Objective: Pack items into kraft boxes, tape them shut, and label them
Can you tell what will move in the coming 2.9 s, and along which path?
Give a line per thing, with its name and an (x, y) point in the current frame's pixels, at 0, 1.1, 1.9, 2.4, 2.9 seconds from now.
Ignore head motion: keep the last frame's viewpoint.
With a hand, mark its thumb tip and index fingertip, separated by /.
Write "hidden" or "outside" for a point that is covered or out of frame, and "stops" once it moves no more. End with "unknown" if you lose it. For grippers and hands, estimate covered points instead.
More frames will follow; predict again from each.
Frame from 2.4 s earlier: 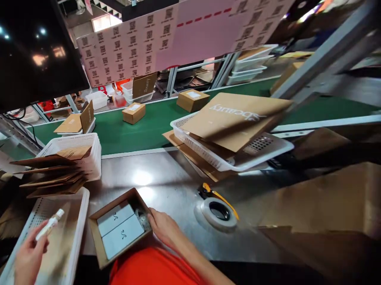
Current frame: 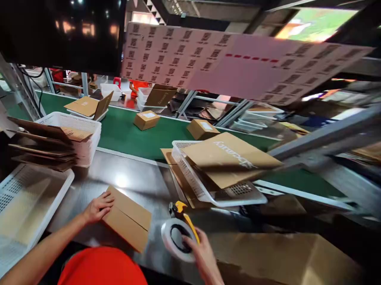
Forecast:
yellow tape dispenser: (180, 234) (128, 219) (121, 212) (126, 214) (180, 256)
left hand: (109, 209)/(115, 206) (110, 201)/(112, 203) (102, 207)/(103, 204) (114, 190)/(106, 199) (111, 187)/(101, 198)
right hand: (186, 232)/(187, 225) (144, 238)/(135, 215) (137, 226)/(128, 212) (138, 233)/(127, 213) (186, 277)/(169, 254)

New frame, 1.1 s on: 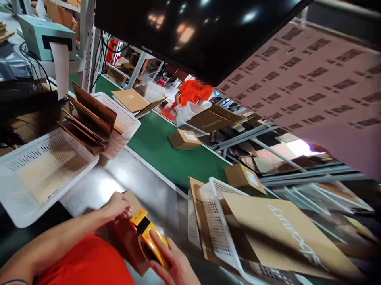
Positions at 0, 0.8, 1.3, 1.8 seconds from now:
small kraft box: (132, 231) (128, 230) (128, 225) (125, 220)
yellow tape dispenser: (150, 239) (140, 225) (150, 233) outside
left hand: (127, 203)/(128, 206) (109, 200)/(110, 196) (131, 192)/(117, 196) (129, 188)/(113, 192)
right hand: (151, 261)/(149, 233) (146, 244)/(139, 223) (147, 253)/(141, 225) outside/(162, 284)

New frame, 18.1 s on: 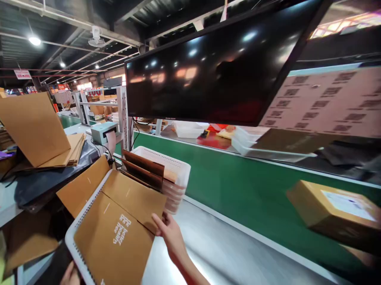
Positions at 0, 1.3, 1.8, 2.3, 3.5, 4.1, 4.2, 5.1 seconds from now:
kraft box with white lettering: (118, 234) outside outside outside outside outside outside outside

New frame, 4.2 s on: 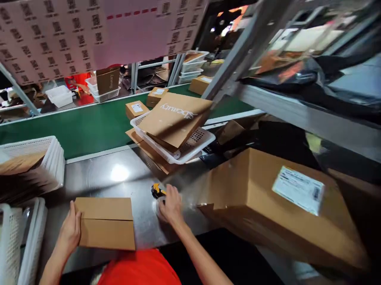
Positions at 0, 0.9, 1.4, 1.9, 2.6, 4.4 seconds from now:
yellow tape dispenser: (161, 200) (110, 217) (109, 218) (116, 216) (99, 219) (105, 223)
kraft box with white lettering: (105, 223) (109, 226) (97, 235) (99, 233) (99, 233) hidden
left hand: (78, 211)/(72, 201) (83, 210)/(81, 195) (88, 209)/(96, 214) (57, 201)/(56, 209) (53, 203)/(59, 208) unknown
right hand: (161, 201)/(165, 189) (118, 225)/(95, 220) (111, 231)/(93, 219) (117, 230)/(105, 215) (101, 232)/(90, 221) (112, 238)/(104, 228)

